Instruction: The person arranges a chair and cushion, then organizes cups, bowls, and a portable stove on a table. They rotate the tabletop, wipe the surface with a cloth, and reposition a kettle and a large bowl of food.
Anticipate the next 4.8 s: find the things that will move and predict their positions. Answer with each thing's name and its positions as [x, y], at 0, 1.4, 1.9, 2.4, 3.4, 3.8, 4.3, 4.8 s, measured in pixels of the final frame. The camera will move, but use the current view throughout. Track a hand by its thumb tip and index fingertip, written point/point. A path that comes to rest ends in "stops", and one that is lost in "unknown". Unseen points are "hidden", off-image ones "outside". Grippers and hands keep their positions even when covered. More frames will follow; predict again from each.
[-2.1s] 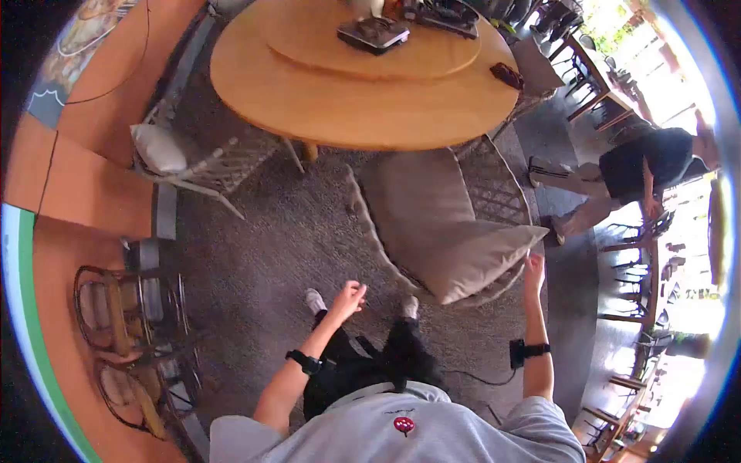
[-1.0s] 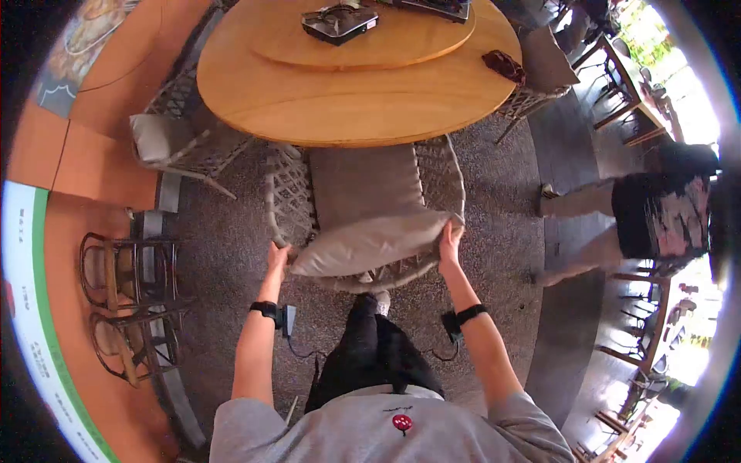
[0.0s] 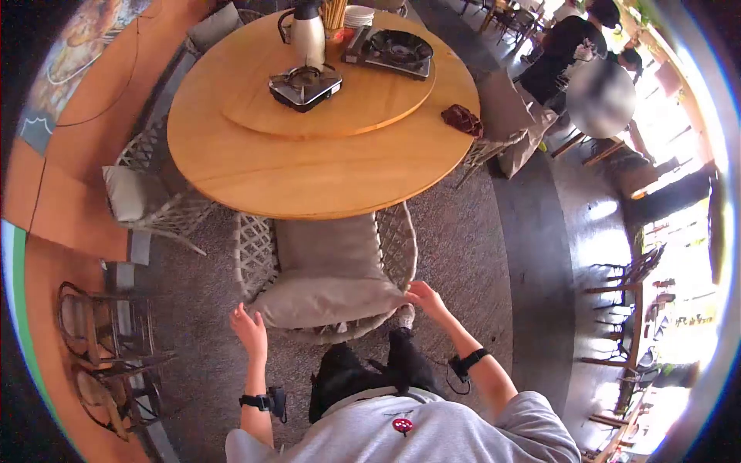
gray back cushion: [329, 302] [339, 284] stops
woven armchair: [500, 130] [500, 130] [500, 130] [500, 130] [489, 143] [492, 138] [487, 122] [486, 119]
gray back cushion: [515, 113] [515, 113] [515, 113] [515, 113] [517, 137] [520, 130] [513, 114] [513, 115]
left hand: [258, 314]/[243, 305] [488, 149]/[483, 151] [504, 139]/[504, 144] [494, 143]/[484, 153] [507, 180]/[500, 189] [511, 171]/[504, 181] [498, 148]/[489, 156] [499, 146]/[491, 153]
right hand: [408, 294]/[409, 285] [533, 148]/[529, 151] [526, 101]/[526, 90] [518, 95]/[518, 93] [529, 123]/[527, 125] [533, 118]/[532, 122] [525, 104]/[524, 107] [527, 108]/[526, 111]

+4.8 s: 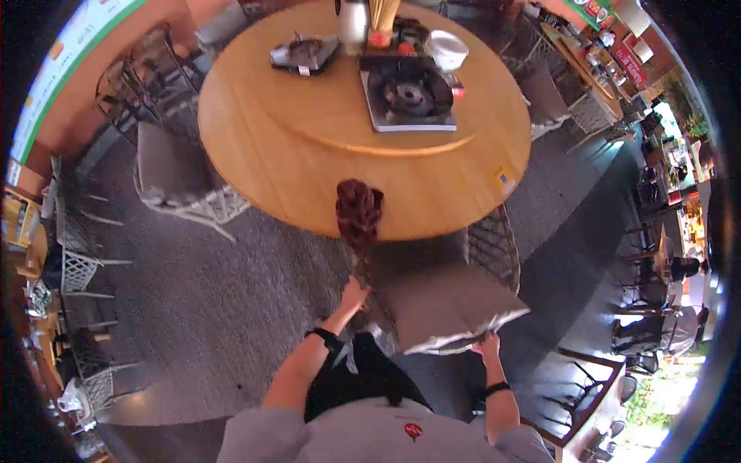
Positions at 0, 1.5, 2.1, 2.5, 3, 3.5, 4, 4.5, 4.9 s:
woven armchair: [438, 275] [477, 253] stops
gray back cushion: [455, 308] [462, 304] [463, 293] stops
left hand: [369, 290]/[354, 282] [156, 209]/[134, 183] [445, 337]/[449, 323] [530, 329]/[536, 306] [497, 324]/[503, 327] [525, 279]/[515, 265] [590, 219]/[587, 203] [596, 172]/[586, 165] [572, 134]/[564, 135]
right hand: [488, 329]/[484, 330] [516, 319]/[522, 313] [542, 316]/[544, 311] [635, 302]/[646, 291] [623, 271]/[631, 257] [615, 237]/[619, 222] [629, 213]/[629, 203] [618, 183]/[615, 178] [608, 143]/[605, 141]

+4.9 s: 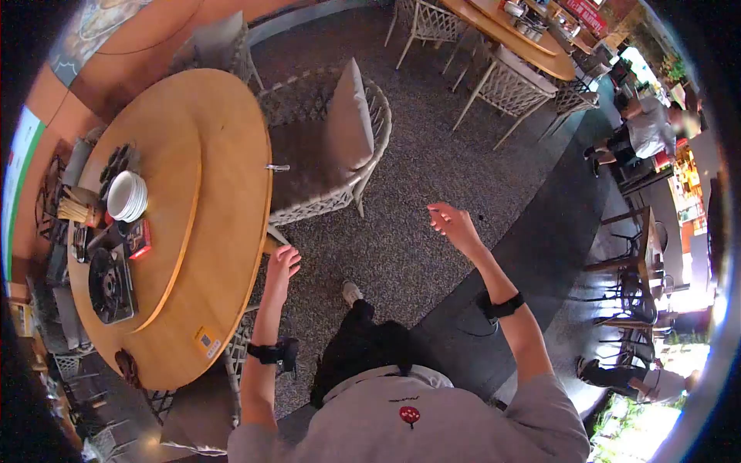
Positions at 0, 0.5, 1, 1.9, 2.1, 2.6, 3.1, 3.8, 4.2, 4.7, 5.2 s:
woven armchair: [318, 147] [318, 147] [316, 139] [320, 160] [319, 159] [318, 149] [323, 157] [376, 150] [381, 156] stops
gray back cushion: [348, 120] [348, 120] [352, 120] [356, 150] [355, 148] [353, 143] [359, 143] [416, 122] stops
left hand: [290, 249]/[290, 246] [302, 210]/[303, 216] [316, 189]/[313, 199] [310, 218]/[303, 225] [309, 222]/[294, 231] [371, 181]/[351, 185] [327, 214]/[313, 212] [380, 198]/[375, 194] [378, 190]/[374, 174] [334, 221]/[320, 215] [371, 183]/[366, 174]
right hand: [433, 216]/[430, 208] [410, 158]/[406, 156] [381, 118]/[385, 114] [385, 153]/[392, 145] [388, 154]/[393, 148] [354, 132]/[363, 127] [387, 143]/[391, 148] [452, 110]/[458, 111] [451, 119]/[449, 100] [448, 119]/[449, 101] [450, 124]/[454, 108]

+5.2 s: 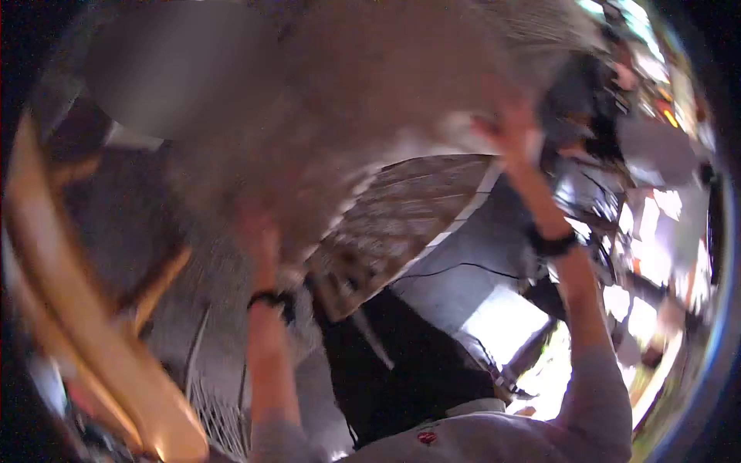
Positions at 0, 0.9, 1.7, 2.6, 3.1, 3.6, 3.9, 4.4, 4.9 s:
woven armchair: [336, 150] [336, 150] [336, 150] [336, 150] [336, 150] [336, 150] [297, 133] [308, 120] [252, 153]
gray back cushion: [399, 69] [399, 69] [399, 69] [399, 69] [399, 69] [399, 69] [374, 50] [388, 61] [328, 84]
left hand: [288, 214]/[277, 195] [228, 194]/[217, 180] [279, 117]/[263, 95] [224, 241]/[224, 236] outside unknown
right hand: [474, 120]/[495, 85] [475, 112]/[512, 84] [466, 100]/[504, 77] [458, 83]/[483, 50] [461, 82]/[480, 45] [470, 44]/[472, 23] [482, 83]/[488, 68] [478, 83]/[488, 68] [464, 123]/[444, 142]

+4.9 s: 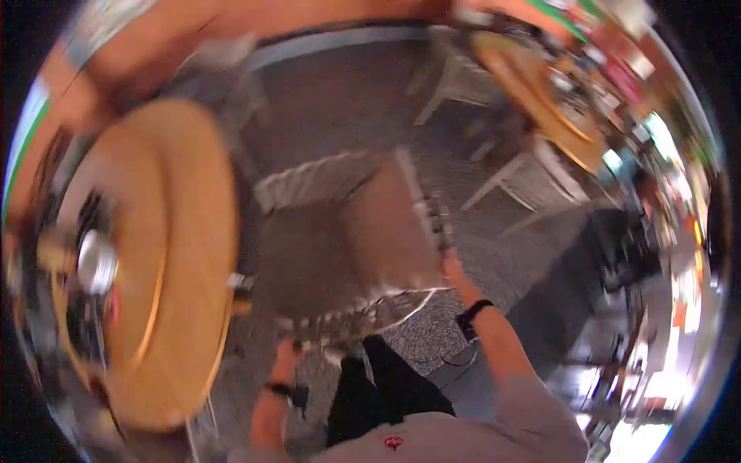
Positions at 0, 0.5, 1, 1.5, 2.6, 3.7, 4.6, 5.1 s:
woven armchair: [347, 249] [320, 251] [314, 263] [303, 261] [307, 237] stops
gray back cushion: [394, 226] [379, 238] [370, 249] [348, 249] [335, 250] [331, 265] stops
left hand: [309, 350]/[302, 343] [267, 331]/[259, 337] [259, 331]/[251, 335] [243, 328]/[232, 335] [370, 250]/[357, 244] [307, 108]/[303, 111] [240, 66]/[239, 70] [212, 74]/[212, 78]
right hand: [447, 249]/[439, 259] [401, 283]/[404, 272] [391, 278]/[397, 268] [370, 276]/[383, 262] [458, 214]/[454, 217] [364, 55]/[366, 60] [244, 26]/[245, 27] [222, 41]/[219, 38]

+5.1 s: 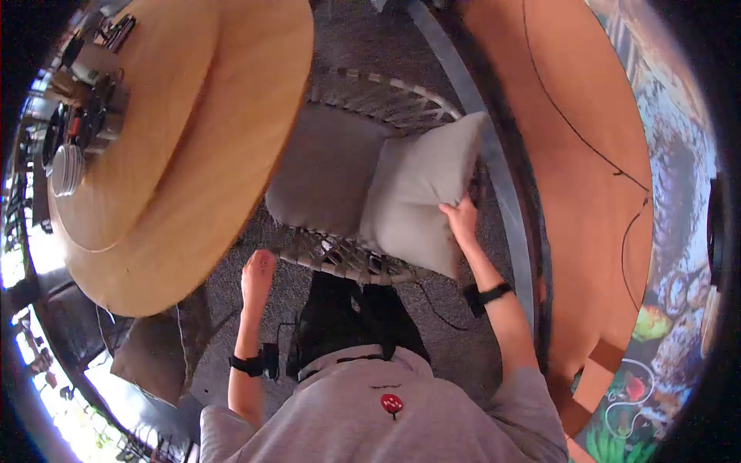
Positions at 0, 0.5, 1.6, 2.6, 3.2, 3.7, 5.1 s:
woven armchair: [361, 179] [361, 179] [361, 179] [361, 179] [361, 179] [361, 179] [335, 193]
light gray back cushion: [424, 194] [484, 192] [552, 305] [519, 291] [541, 236] [427, 191] [389, 220]
left hand: [272, 258]/[269, 256] [296, 263]/[292, 260] [390, 169]/[388, 157] [409, 187]/[414, 172] [382, 213]/[381, 206] [299, 241]/[291, 227] [240, 254]/[242, 253]
right hand: [441, 207]/[458, 191] [511, 215]/[533, 196] [560, 336]/[566, 339] [545, 315]/[554, 319] [573, 302]/[579, 302] [442, 210]/[457, 202] [416, 242]/[448, 236]

